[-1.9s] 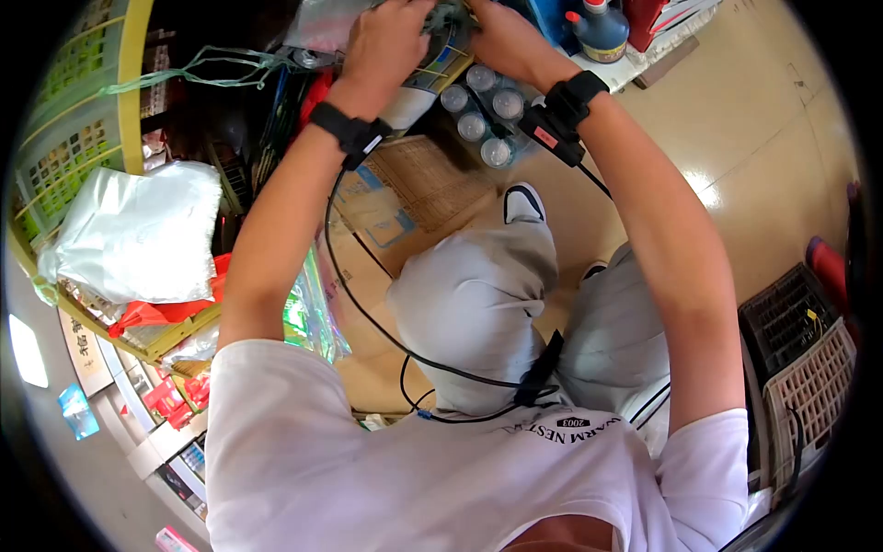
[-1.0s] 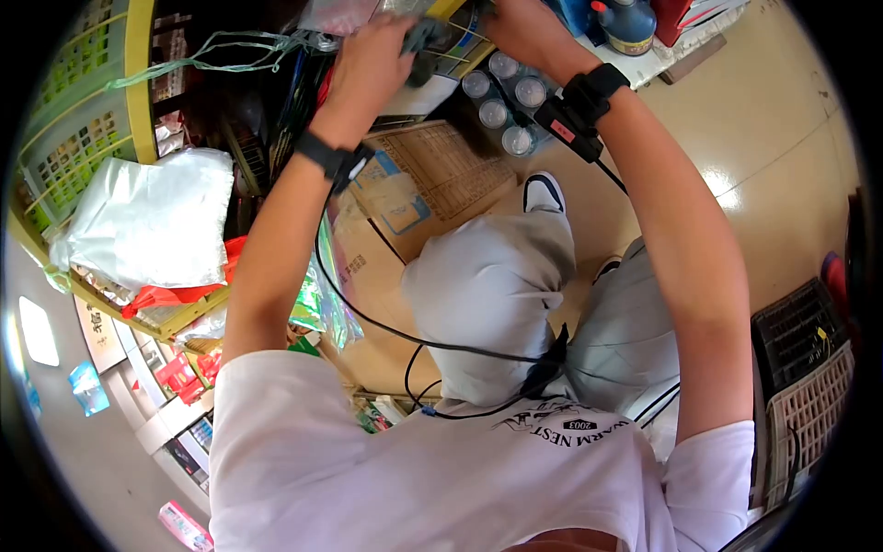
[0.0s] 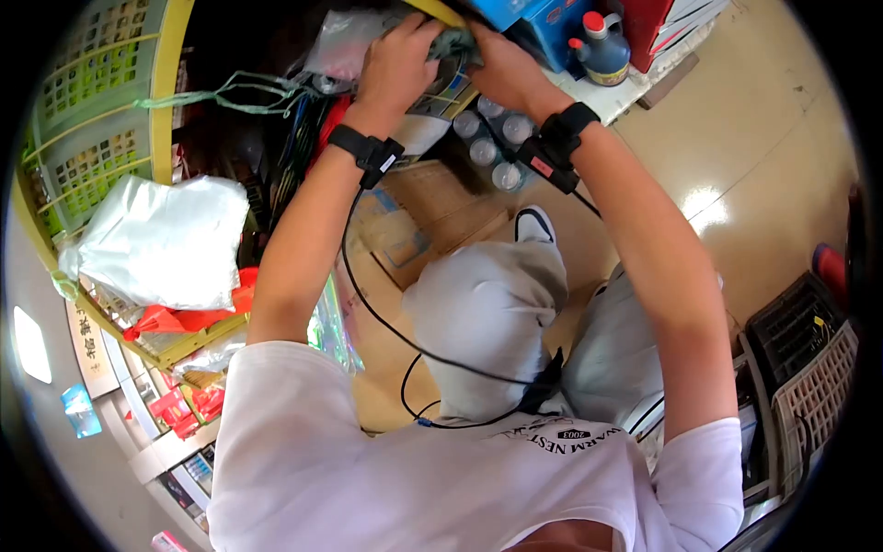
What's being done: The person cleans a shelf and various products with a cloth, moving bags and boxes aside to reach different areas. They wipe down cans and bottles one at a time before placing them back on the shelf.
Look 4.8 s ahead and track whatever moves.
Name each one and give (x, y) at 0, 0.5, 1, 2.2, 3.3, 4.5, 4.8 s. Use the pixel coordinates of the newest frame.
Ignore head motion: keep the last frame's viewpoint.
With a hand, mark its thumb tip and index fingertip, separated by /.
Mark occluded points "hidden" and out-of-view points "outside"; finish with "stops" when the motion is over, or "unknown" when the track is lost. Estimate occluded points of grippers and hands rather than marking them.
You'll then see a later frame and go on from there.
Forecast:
dark gray-green cloth: (454, 47) (437, 78) (450, 59) (429, 75) outside outside outside
left hand: (430, 60)/(439, 31) (424, 73)/(438, 45) (422, 68)/(436, 42) (406, 93)/(425, 58) outside (279, 29)/outside (296, 17)/outside
right hand: (471, 62)/(463, 17) (476, 66)/(466, 14) (469, 67)/(465, 29) (480, 66)/(467, 17) (468, 62)/(469, 20) outside outside

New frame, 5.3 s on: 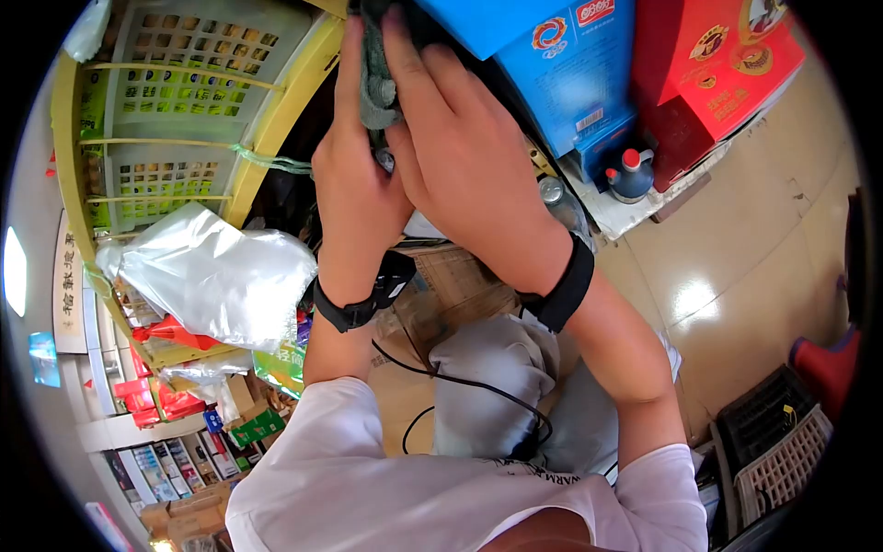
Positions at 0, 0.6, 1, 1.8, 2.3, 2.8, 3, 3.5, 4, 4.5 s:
dark gray-green cloth: (377, 76) (373, 90) (397, 102) (400, 100) (428, 119) (457, 127) (492, 150) (491, 149) (505, 154) (506, 155)
left hand: (422, 121)/(363, 28) (418, 134)/(341, 60) (428, 130)/(367, 51) (432, 133)/(374, 43) (447, 146)/(423, 56) (466, 154)/(474, 77) (480, 166)/(506, 105) (488, 163)/(503, 108) (487, 165)/(522, 125) (490, 164)/(527, 131)
right hand: (407, 128)/(401, 32) (401, 148)/(374, 50) (413, 141)/(397, 48) (431, 140)/(409, 35) (447, 151)/(442, 65) (464, 157)/(479, 82) (483, 169)/(503, 110) (487, 167)/(510, 119) (501, 168)/(525, 128) (503, 162)/(518, 134)

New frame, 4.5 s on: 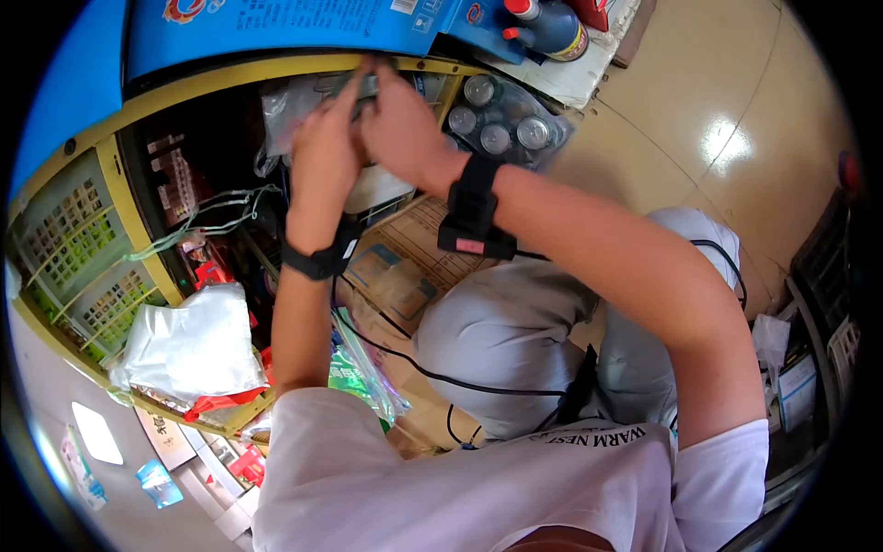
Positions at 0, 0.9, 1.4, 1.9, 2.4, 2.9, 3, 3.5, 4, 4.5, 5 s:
dark gray-green cloth: (366, 90) (357, 139) (415, 177) (418, 176) (401, 178) (383, 193) (386, 187) (405, 195) (387, 193) (388, 180) (386, 159)
white pouch with dark trim: (377, 189) (377, 189) (365, 185) (326, 185) (280, 231) (280, 231) (280, 231) (280, 231) (280, 231) (270, 227) (240, 230)
blue plastic folders: hidden (308, 264) (308, 264) (308, 264) (308, 264) (308, 264) (308, 264) (308, 264) (308, 264) (301, 221) (305, 232)
left hand: (358, 109)/(367, 53) (294, 178)/(284, 150) (347, 196)/(330, 169) (291, 201)/(280, 196) (281, 267)/(285, 269) (379, 239)/(355, 211) (387, 238)/(356, 209) (416, 272)/(396, 250) (406, 276)/(392, 253) (315, 246)/(314, 233) (282, 219)/(281, 206)
right hand: (362, 99)/(370, 62) (376, 118)/(376, 103) (403, 140)/(394, 157) (401, 137)/(387, 154) (384, 143)/(377, 156) (384, 133)/(367, 159) (389, 127)/(369, 151) (390, 153)/(374, 175) (371, 155)/(357, 175) (368, 143)/(354, 161) (370, 128)/(352, 142)

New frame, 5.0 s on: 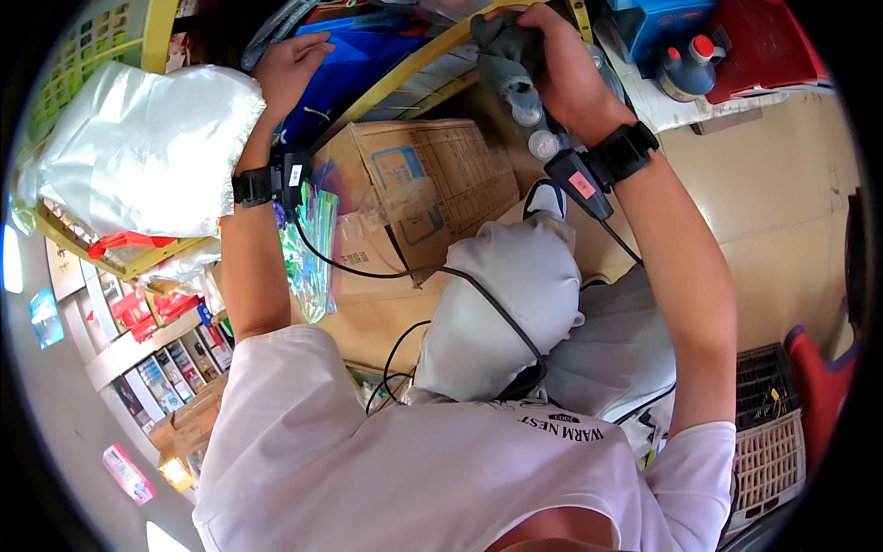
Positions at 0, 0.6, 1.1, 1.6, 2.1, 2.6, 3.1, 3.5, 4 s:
dark gray-green cloth: (508, 55) (553, 63) (553, 174) (562, 337) (449, 290) (456, 332) (397, 393) (262, 442) (147, 357)
white pouch with dark trim: (276, 28) (342, 31) stops
blue plastic folders: (345, 69) (374, 67) (347, 106) stops
brown cardboard box with blue print: (407, 196) (407, 196) (413, 197) (409, 210) (410, 201) (410, 232) stops
small purple snack packet: (278, 213) (278, 213) (278, 213) (278, 213) (278, 213) (285, 223) (271, 295) (132, 354) (78, 265)
left hand: (325, 43)/(328, 30) (385, 109)/(385, 73) (408, 183)/(415, 138) (407, 196)/(416, 157) (366, 165)/(350, 131) (298, 222)/(287, 199) (275, 295)/(288, 283) (133, 355)/(147, 337) (75, 260)/(93, 253)
right hand: (517, 19)/(486, 16) (583, 32)/(546, 16) (596, 163)/(572, 141) (604, 324)/(581, 302) (424, 256)/(447, 269) (451, 290)/(461, 302) (381, 376)/(406, 386) (239, 426)/(260, 438) (122, 337)/(142, 349)

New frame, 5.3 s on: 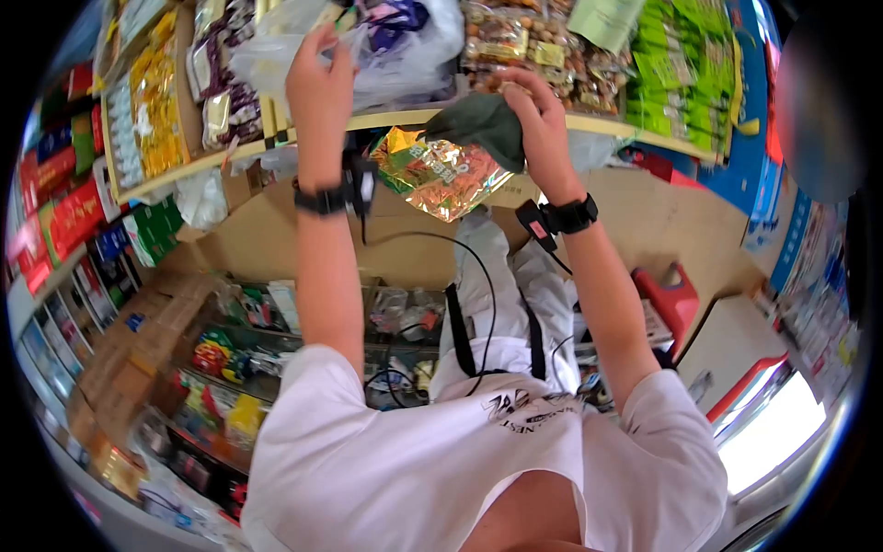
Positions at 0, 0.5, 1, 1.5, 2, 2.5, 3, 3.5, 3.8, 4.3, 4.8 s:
dark gray-green cloth: (483, 127) (557, 232) (622, 214) (590, 173) (582, 117) (579, 134) (575, 152) (569, 163) (568, 147) (584, 128) hidden
white pouch with dark trim: hidden hidden hidden (567, 101) (567, 101) (567, 101) (567, 101) (567, 101) (567, 101) (567, 101) (563, 82)
blue plastic folders: (563, 130) (563, 130) (563, 130) (563, 130) (563, 130) (563, 130) (563, 130) (563, 130) (563, 130) (563, 130) (571, 107)
translucent plastic bag of purple snacks: (373, 52) (427, 47) stops
left hand: (344, 34)/(339, 28) (535, 224)/(538, 211) (628, 219)/(629, 203) (596, 171)/(589, 159) (584, 121)/(579, 108) unknown
right hand: (514, 86)/(501, 80) (580, 211)/(570, 210) (621, 217)/(609, 208) (591, 186)/(583, 181) (609, 126)/(598, 128) unknown

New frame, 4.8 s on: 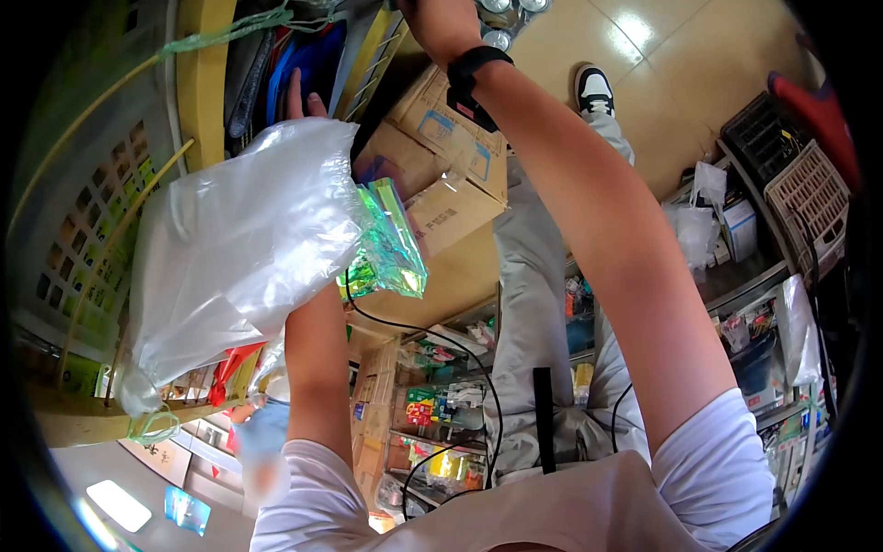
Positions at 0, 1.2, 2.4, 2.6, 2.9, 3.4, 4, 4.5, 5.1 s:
dark gray-green cloth: hidden hidden (547, 114) (523, 94) (476, 110) (520, 123) (449, 58) (403, 24) outside
left hand: (316, 90)/(303, 70) (324, 87)/(320, 68) (391, 85)/(348, 63) (387, 85)/(346, 66) (419, 106)/(383, 87) (482, 95)/(478, 68) (442, 54)/(428, 59) (410, 22)/(379, 31) outside/(394, 8)
right hand: outside outside (542, 125)/(547, 105) (520, 108)/(524, 84) (469, 121)/(482, 87) (514, 102)/(496, 96) (446, 25)/(402, 0) outside outside

